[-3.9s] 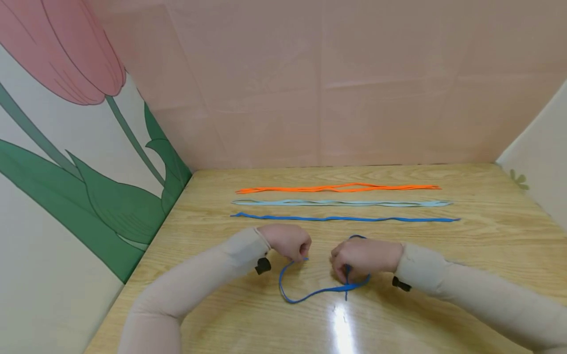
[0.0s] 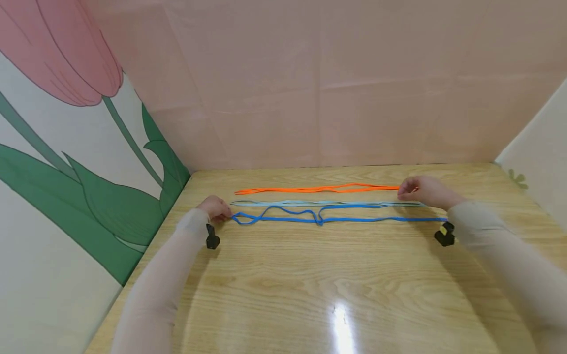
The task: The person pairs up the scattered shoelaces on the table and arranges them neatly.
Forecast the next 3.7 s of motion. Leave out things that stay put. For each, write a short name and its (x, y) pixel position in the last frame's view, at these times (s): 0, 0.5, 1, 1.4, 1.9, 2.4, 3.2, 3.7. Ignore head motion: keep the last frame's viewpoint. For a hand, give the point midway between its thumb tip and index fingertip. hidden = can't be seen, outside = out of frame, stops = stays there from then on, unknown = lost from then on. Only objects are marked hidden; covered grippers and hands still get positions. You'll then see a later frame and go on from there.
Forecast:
blue shoelace: (316, 216) (317, 216) (317, 217) (317, 217) (341, 191) (349, 208) (344, 216) hidden
left hand: (241, 215) (242, 216) (241, 216) (241, 216) (234, 199) (242, 209) (241, 217) unknown
right hand: (410, 197) (389, 211) stops

